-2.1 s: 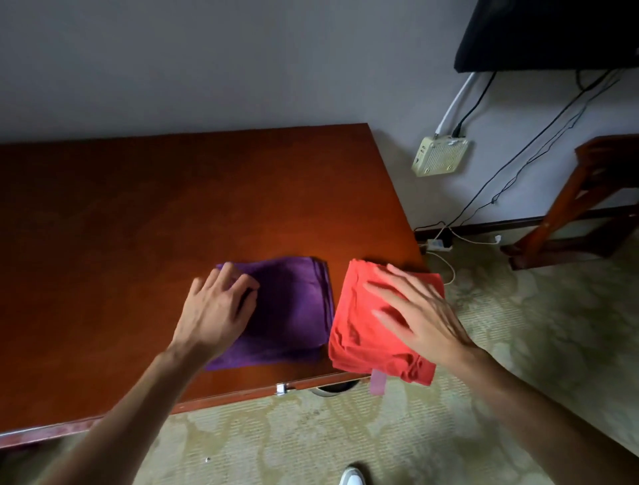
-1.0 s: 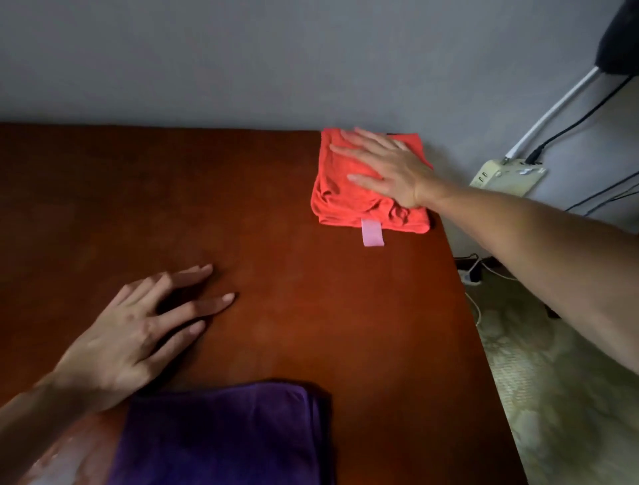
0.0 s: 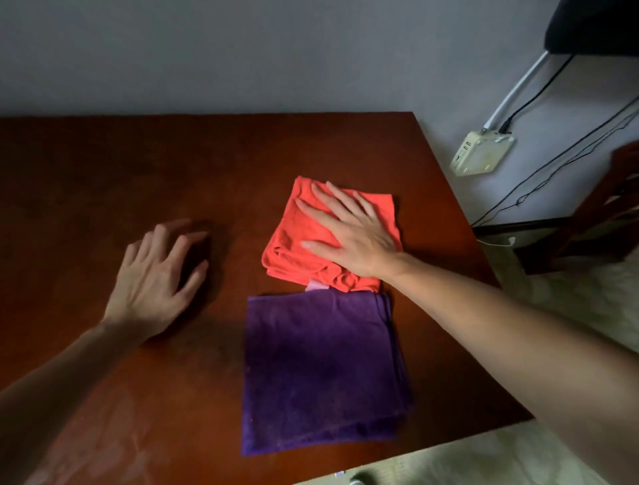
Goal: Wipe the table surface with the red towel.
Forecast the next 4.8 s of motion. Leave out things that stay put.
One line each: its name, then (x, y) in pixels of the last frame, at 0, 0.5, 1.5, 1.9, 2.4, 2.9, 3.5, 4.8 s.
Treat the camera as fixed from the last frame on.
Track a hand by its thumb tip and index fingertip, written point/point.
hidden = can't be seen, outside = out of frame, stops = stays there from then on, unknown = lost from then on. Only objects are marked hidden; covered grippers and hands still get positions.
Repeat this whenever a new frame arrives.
red towel: (334, 236) (311, 164) (241, 246) (229, 194) (213, 140) (149, 311) (111, 348) outside
left hand: (204, 265)/(200, 238) (201, 263)/(204, 236) (102, 276)/(108, 255) (68, 263)/(82, 237) (72, 261)/(85, 237) (43, 269)/(59, 251) outside outside
right hand: (306, 242)/(301, 200) (294, 163)/(274, 144) (203, 254)/(210, 207) (207, 198)/(187, 175) (181, 134)/(184, 111) (97, 328)/(112, 265) (86, 350)/(50, 315) outside

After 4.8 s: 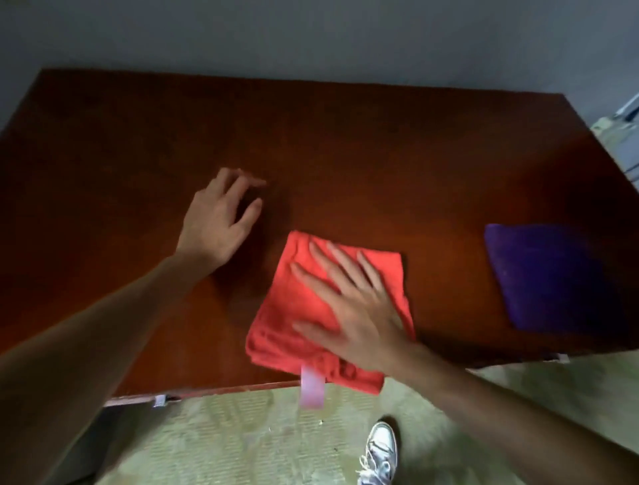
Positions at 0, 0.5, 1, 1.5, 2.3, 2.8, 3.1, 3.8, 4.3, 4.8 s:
red towel: (333, 312) (309, 224) (290, 101) (281, 165) (227, 230) (214, 99) (218, 110) (116, 329) (144, 177) (140, 98)
left hand: (260, 199)/(262, 185) (216, 219)/(226, 199) (217, 216)/(228, 197) (210, 211)/(218, 201) (125, 242)/(139, 216) (128, 240)/(140, 213) (127, 239)/(138, 211) (21, 242)/(38, 218) (36, 242)/(52, 216) (37, 240)/(52, 215)
right hand: (298, 313)/(299, 257) (291, 232)/(268, 203) (271, 98)/(263, 81) (250, 158)/(262, 129) (209, 235)/(184, 207) (191, 95)/(186, 79) (190, 105)/(198, 83) (87, 344)/(69, 294) (125, 184)/(96, 166) (113, 97)/(109, 79)

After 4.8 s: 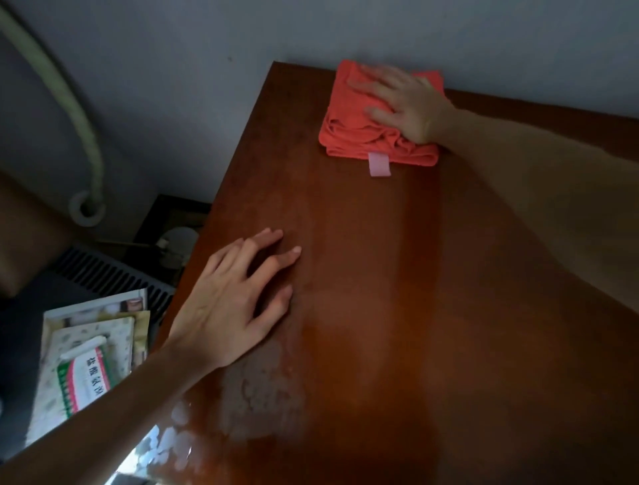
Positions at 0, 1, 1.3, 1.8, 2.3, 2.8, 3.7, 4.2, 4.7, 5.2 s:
red towel: (384, 113) (259, 387) (289, 240) (298, 107) (248, 269) (187, 433) (230, 318) (222, 381) (260, 273) (321, 94)
left hand: (289, 286)/(295, 251) (193, 289)/(206, 260) (224, 263)/(217, 222) (226, 258)/(223, 224) (122, 235)/(139, 232) (188, 349)/(197, 285) (142, 400)/(184, 370) (112, 311)/(133, 294) (163, 267)/(167, 251) (266, 220)/(269, 194)
right hand: (363, 110)/(352, 84) (233, 387)/(220, 324) (265, 239)/(251, 197) (272, 100)/(272, 74) (205, 265)/(222, 216) (181, 390)/(262, 311) (218, 417)/(241, 387) (150, 363)/(186, 298) (209, 284)/(211, 229) (279, 90)/(279, 67)

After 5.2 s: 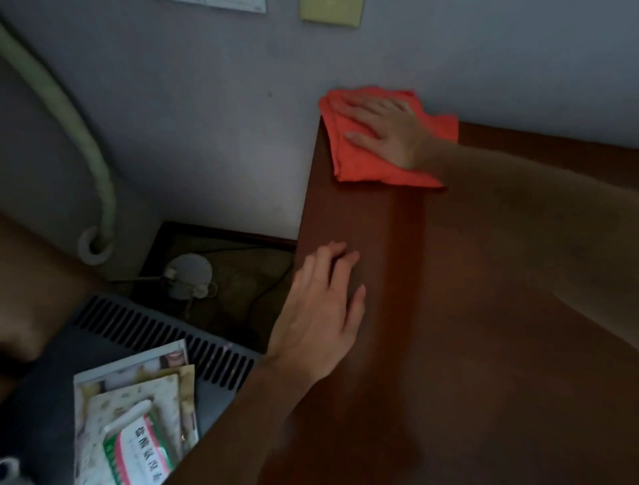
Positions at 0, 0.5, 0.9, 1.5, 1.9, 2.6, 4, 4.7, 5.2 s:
red towel: (384, 139) (436, 245) outside (492, 206) (509, 161) outside (630, 279) outside outside
left hand: (360, 284)/(354, 252) (360, 293)/(351, 270) (410, 407)/(407, 368) (404, 332)/(395, 292) (409, 330)/(402, 287) (455, 378)/(441, 336) (525, 376)/(509, 322) outside/(619, 374) outside
right hand: (345, 137)/(335, 110) (392, 221)/(402, 183) outside/(394, 441) (458, 211)/(443, 176) (475, 146)/(470, 119) outside (594, 260)/(603, 216) outside outside/(637, 191)

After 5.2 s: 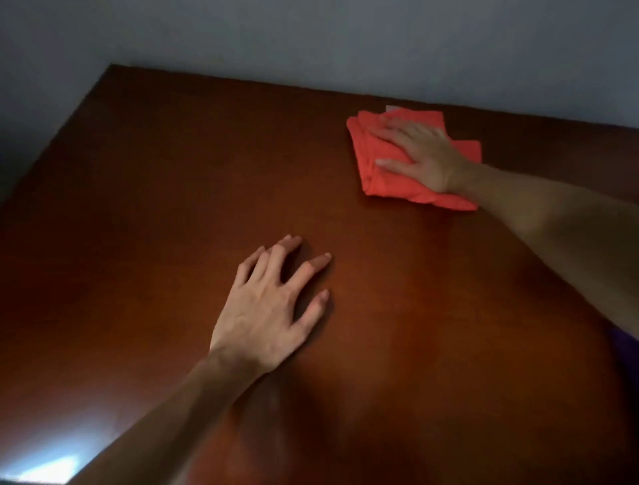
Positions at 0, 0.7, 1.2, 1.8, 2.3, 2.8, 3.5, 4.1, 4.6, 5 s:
red towel: (410, 159) (463, 259) (500, 420) (522, 164) (550, 161) (629, 251) (614, 153) outside outside outside
left hand: (324, 290)/(325, 255) (329, 295)/(327, 254) (401, 313)/(391, 285) (443, 260)/(436, 230) (451, 262)/(442, 229) (469, 270)/(451, 246) (588, 253)/(558, 225) (600, 257)/(573, 226) outside/(611, 215) outside/(619, 212)
right hand: (380, 156)/(374, 129) (418, 256)/(428, 207) (457, 436)/(441, 360) (497, 166)/(480, 142) (520, 142)/(528, 121) (595, 255)/(581, 208) (595, 150)/(574, 128) outside outside outside

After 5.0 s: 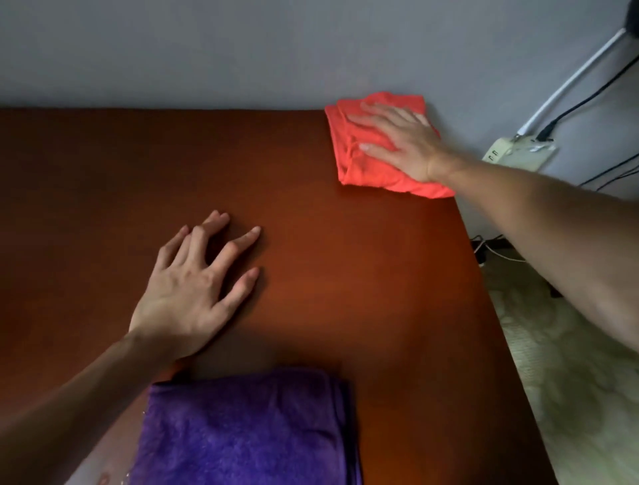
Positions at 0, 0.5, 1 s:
red towel: (387, 145) (409, 213) outside
left hand: (251, 271)/(254, 228) (254, 275)/(254, 231) (229, 432)/(228, 403)
right hand: (362, 146)/(354, 118) (380, 217)/(380, 173) outside/(424, 448)

